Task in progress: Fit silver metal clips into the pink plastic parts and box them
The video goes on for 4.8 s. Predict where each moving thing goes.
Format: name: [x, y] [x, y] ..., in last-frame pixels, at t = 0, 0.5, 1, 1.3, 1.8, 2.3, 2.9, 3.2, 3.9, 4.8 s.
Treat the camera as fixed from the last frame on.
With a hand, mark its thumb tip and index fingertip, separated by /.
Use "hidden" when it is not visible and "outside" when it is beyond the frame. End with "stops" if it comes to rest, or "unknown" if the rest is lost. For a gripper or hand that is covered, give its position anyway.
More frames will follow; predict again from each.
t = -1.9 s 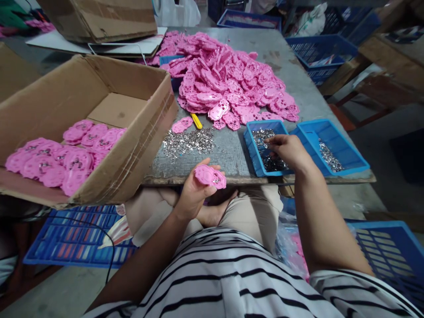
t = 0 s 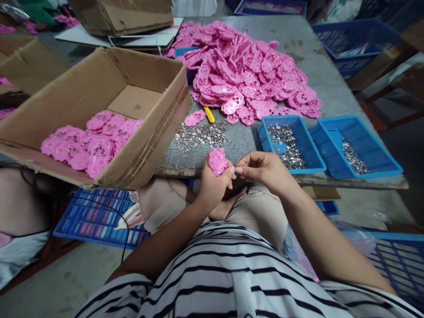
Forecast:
pink plastic part: [217, 162] [220, 165] [219, 166] [219, 165] [220, 165] [220, 164] [221, 164] [221, 164] [223, 166] [223, 170]
small silver metal clip: [235, 169] [230, 169] [230, 169] [229, 169] [230, 168] [229, 167] [230, 167] [230, 168] [230, 174] [229, 181]
left hand: [236, 167]/[224, 148] [213, 154]/[222, 145] [225, 170]/[225, 147] [225, 170]/[226, 145] [224, 169]/[226, 146] [225, 169]/[224, 144] [225, 169]/[223, 145] [224, 170]/[223, 145] [232, 175]/[227, 146] [240, 180]/[220, 148]
right hand: [231, 171]/[237, 170] [228, 168]/[235, 177] [230, 169]/[233, 175] [230, 168]/[234, 175] [230, 167]/[235, 175] [230, 168]/[233, 175] [230, 168]/[237, 169] [229, 169]/[238, 170] [277, 150]/[278, 152] [277, 149]/[279, 150]

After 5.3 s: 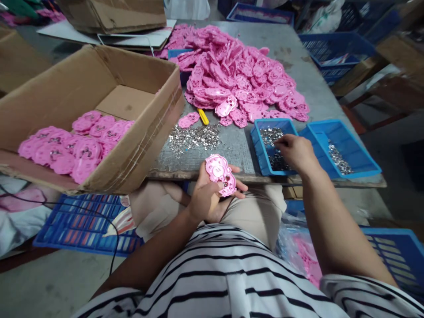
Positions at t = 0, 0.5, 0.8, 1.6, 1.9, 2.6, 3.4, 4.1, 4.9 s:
pink plastic part: [221, 175] [216, 166] [224, 161] [226, 168] [227, 168] [217, 168] [213, 170] [211, 174] [203, 174]
small silver metal clip: [223, 185] [218, 172] [223, 168] hidden hidden [215, 174] [210, 176] hidden hidden
small silver metal clip: [274, 144] [274, 139] [252, 155] [233, 171] [232, 172] [232, 165] [227, 166] [223, 168] [216, 175]
left hand: [229, 183]/[222, 163] [210, 157]/[222, 155] [220, 150]/[226, 148] [230, 153]/[230, 161] [231, 155]/[231, 164] [212, 155]/[221, 155] [208, 157]/[218, 155] [229, 169]/[216, 161] [221, 175]/[208, 164]
right hand: [277, 145]/[271, 145] [275, 141]/[276, 141] [251, 152]/[255, 154] [231, 171]/[235, 176] [229, 171]/[235, 176] [232, 164]/[235, 164] [220, 169]/[219, 174] [224, 167]/[228, 170] [213, 174]/[220, 177]

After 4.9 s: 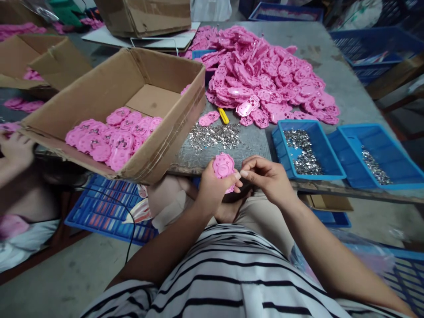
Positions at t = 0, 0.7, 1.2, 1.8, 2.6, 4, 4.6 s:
pink plastic part: [225, 171] [230, 166] [227, 167] [228, 165] [226, 165] [223, 165] [235, 170]
small silver metal clip: [240, 173] [240, 167] [235, 165] [236, 165] [234, 163] [231, 163] [245, 169]
left hand: [244, 174]/[230, 163] [232, 173]/[228, 151] [234, 175]/[226, 152] [232, 176]/[230, 153] [232, 175]/[223, 152] [229, 177]/[222, 153] [242, 183]/[234, 150]
right hand: [238, 172]/[243, 176] [240, 169]/[244, 177] [234, 168]/[239, 175] [237, 167]/[240, 173] [234, 166]/[238, 174] [231, 165]/[236, 175] [247, 167]/[250, 180]

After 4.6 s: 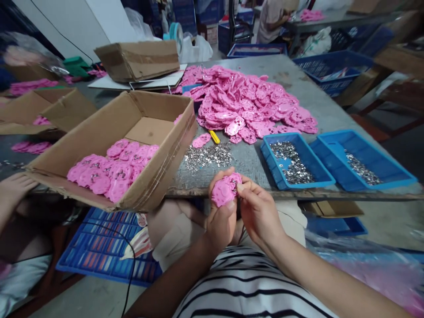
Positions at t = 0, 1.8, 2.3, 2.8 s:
pink plastic part: [227, 188] [229, 187] [176, 176] [104, 129]
small silver metal clip: [236, 185] [237, 191] [182, 182] hidden
left hand: [234, 200]/[223, 169] [230, 189]/[223, 171] [182, 180]/[175, 160] [108, 136]/[110, 124]
right hand: [237, 184]/[242, 196] [268, 188]/[270, 192] unknown

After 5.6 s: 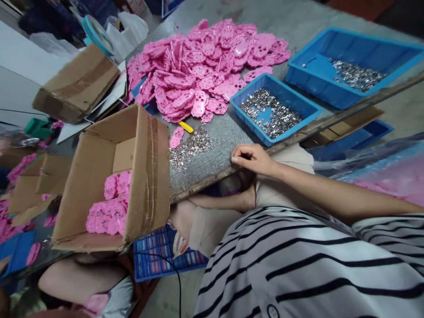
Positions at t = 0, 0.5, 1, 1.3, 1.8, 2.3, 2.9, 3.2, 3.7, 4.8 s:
large open cardboard box: [119, 181] [119, 181] [119, 181] [109, 183] [100, 184] [100, 186] [96, 190] [124, 177] stops
stack of pink plastic parts: hidden hidden hidden hidden hidden [113, 155] [113, 155] [128, 147] [141, 143] hidden
right hand: [230, 159]/[238, 164] [231, 160]/[239, 164] [225, 155]/[234, 162] [187, 170]/[188, 169] [166, 159]/[165, 155] [173, 163]/[171, 160] [171, 168]/[172, 166] [174, 215]/[182, 211] [180, 204]/[184, 203] [178, 204]/[182, 205]

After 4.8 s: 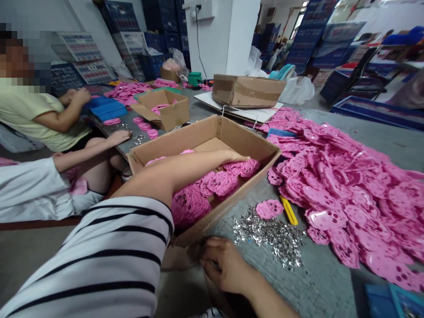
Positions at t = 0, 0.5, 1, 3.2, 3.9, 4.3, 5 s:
stack of pink plastic parts: hidden [231, 167] [235, 162] hidden [238, 162] stops

